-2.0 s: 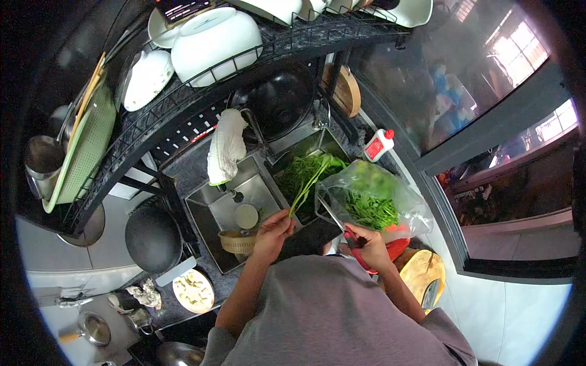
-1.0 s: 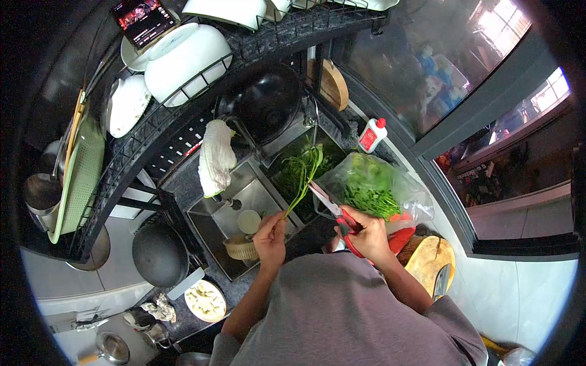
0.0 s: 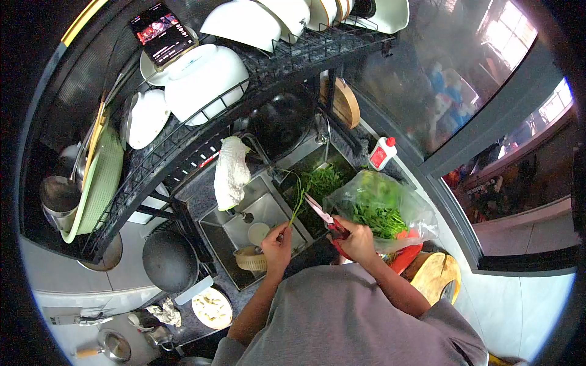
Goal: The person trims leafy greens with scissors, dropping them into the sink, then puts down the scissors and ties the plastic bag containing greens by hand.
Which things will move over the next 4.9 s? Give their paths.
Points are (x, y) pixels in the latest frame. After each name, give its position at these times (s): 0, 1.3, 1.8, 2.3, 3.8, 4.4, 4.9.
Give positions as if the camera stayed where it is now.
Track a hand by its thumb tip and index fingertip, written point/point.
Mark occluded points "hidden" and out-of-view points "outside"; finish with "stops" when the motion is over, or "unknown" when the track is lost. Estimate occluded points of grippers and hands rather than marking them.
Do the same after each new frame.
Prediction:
red-handled scissors: (331, 222) (327, 230) (327, 235) (332, 231) (393, 285) (399, 281) (401, 252)
leafy green stalk: (299, 201) (301, 200) (294, 211) (293, 218) hidden hidden hidden
left hand: (288, 229)/(287, 223) (292, 229)/(293, 223) (291, 224)/(291, 219) (292, 224)/(292, 216) (394, 236)/(394, 235) (394, 230)/(399, 228) (323, 221)/(320, 217)
right hand: (331, 235)/(335, 218) (329, 242)/(330, 226) (327, 246)/(328, 228) (329, 243)/(332, 225) (390, 289)/(393, 273) (396, 286)/(399, 271) (394, 261)/(399, 250)

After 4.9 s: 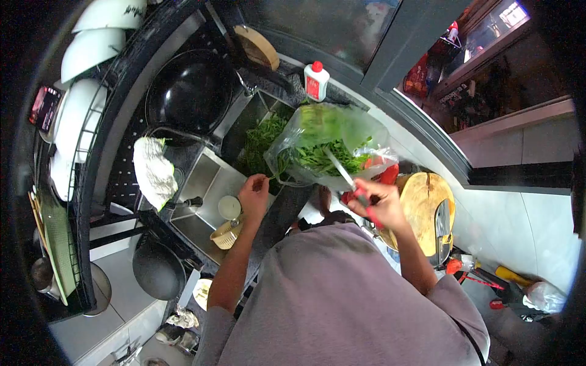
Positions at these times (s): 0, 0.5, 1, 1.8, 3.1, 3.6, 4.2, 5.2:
red-handled scissors: (357, 190) (324, 199) (265, 202) (271, 200) (400, 131) (394, 176) (377, 173) (394, 164)
leafy green stalk: (277, 175) (269, 183) (223, 169) (226, 173) hidden hidden hidden hidden
left hand: (266, 179)/(262, 175) (256, 205)/(257, 199) (220, 201)/(219, 196) (227, 197)/(225, 193) (331, 161)/(337, 154) (355, 153)/(359, 148) (368, 153)/(373, 143) (349, 156)/(353, 153)
right hand: (351, 203)/(354, 188) (316, 216)/(319, 190) (271, 216)/(266, 194) (270, 215)/(270, 192) (396, 137)/(399, 125) (390, 190)/(389, 168) (376, 186)/(373, 163) (390, 176)/(388, 155)

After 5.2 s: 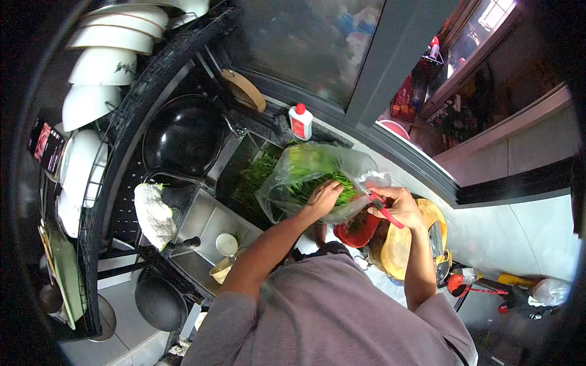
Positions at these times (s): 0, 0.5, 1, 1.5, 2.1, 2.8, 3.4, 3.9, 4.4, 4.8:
red-handled scissors: (375, 200) (376, 219) (357, 202) (347, 204) (313, 218) (274, 240) (274, 239) (268, 238) (264, 232) (260, 239)
leafy green stalk: hidden hidden hidden hidden (267, 235) (226, 216) (227, 217) (222, 222) (220, 223) (213, 222)
left hand: (336, 193)/(339, 190) (346, 193)/(346, 187) (321, 187)/(323, 181) (278, 208)/(273, 202) (247, 253)/(248, 250) (218, 251)/(217, 246) (215, 249)/(212, 244) (209, 252)/(206, 246) (209, 250)/(206, 244) (209, 243)/(207, 236)
right hand: (371, 212)/(369, 192) (376, 233)/(372, 211) (356, 218)/(352, 194) (343, 217)/(339, 197) (310, 236)/(304, 209) (276, 259)/(272, 232) (278, 256)/(275, 232) (272, 254)/(268, 229) (266, 245)/(263, 223) (263, 257)/(259, 231)

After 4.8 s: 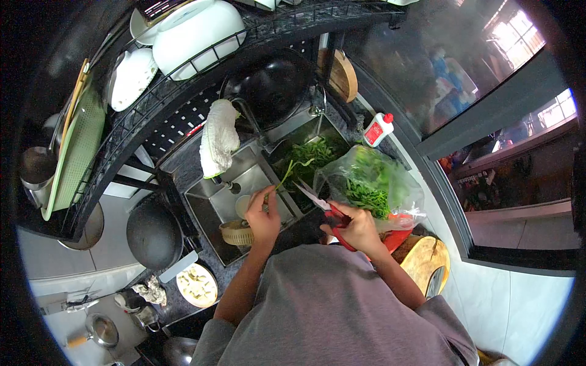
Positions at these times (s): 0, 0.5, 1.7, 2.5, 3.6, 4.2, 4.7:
red-handled scissors: (330, 211) (325, 203) (325, 211) (396, 207) (430, 208) (396, 208) (367, 204)
clear plastic bag of greens: (369, 186) (369, 186) (369, 186) (372, 187) (379, 180) (368, 184) (368, 184)
leafy green stalk: hidden hidden hidden hidden hidden (342, 207) (312, 218)
left hand: (270, 194)/(271, 186) (278, 189)/(278, 182) (282, 186)/(281, 179) (337, 199)/(340, 194) (391, 195)/(392, 192) (331, 207)/(333, 199) (291, 222)/(293, 219)
right hand: (325, 228)/(330, 203) (322, 215)/(328, 195) (322, 228)/(328, 206) (392, 216)/(392, 200) (430, 220)/(423, 200) (392, 225)/(385, 202) (361, 222)/(357, 196)

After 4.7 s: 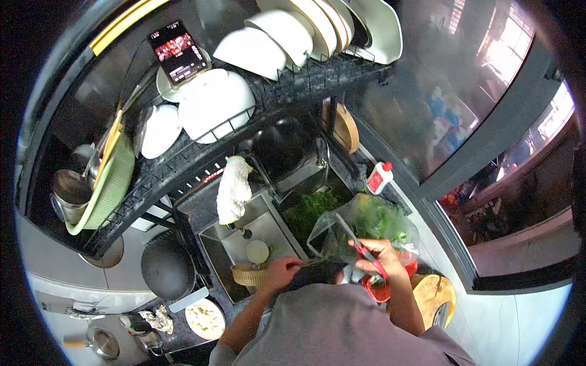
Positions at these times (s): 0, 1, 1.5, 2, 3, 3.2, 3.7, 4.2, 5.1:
red-handled scissors: (362, 249) (339, 252) (338, 251) (335, 246) (327, 253) (327, 252) (374, 256) (418, 235) (419, 244)
clear plastic bag of greens: (368, 229) (368, 229) (368, 229) (368, 229) (368, 229) (368, 229) (368, 229) (379, 233) (375, 231)
leafy green stalk: (316, 262) (302, 205) (308, 205) (302, 210) (297, 217) (301, 218) hidden hidden hidden
left hand: (297, 266)/(299, 263) (292, 240)/(294, 234) (292, 239)/(294, 232) (291, 235)/(291, 228) (294, 226)/(291, 221) (298, 226)/(295, 222) (314, 227)/(312, 221) (358, 253)/(358, 251) (373, 237)/(373, 235)
right hand: (356, 265)/(352, 242) (333, 265)/(334, 253) (331, 261)/(329, 251) (328, 251)/(329, 241) (321, 261)/(323, 249) (320, 258)/(323, 249) (369, 264)/(371, 243) (418, 243)/(420, 222) (416, 255)/(416, 234)

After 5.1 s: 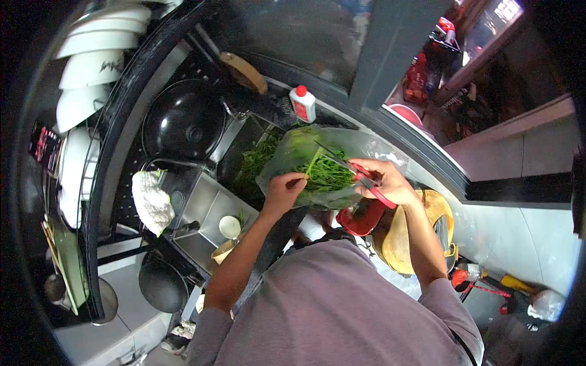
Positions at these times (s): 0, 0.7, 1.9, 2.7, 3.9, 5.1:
red-handled scissors: (360, 175) (271, 203) (262, 234) (264, 211) (283, 202) (381, 174)
leafy green stalk: (313, 162) (233, 204) (230, 200) (218, 187) hidden hidden
left hand: (305, 182)/(306, 178) (238, 211)/(238, 205) (227, 209)/(226, 207) (199, 209)/(197, 204) (234, 195)/(227, 183) (341, 171)/(341, 167)
right hand: (359, 191)/(351, 163) (264, 216)/(265, 192) (256, 245)/(258, 236) (257, 222)/(260, 213) (278, 215)/(279, 199) (385, 185)/(378, 168)

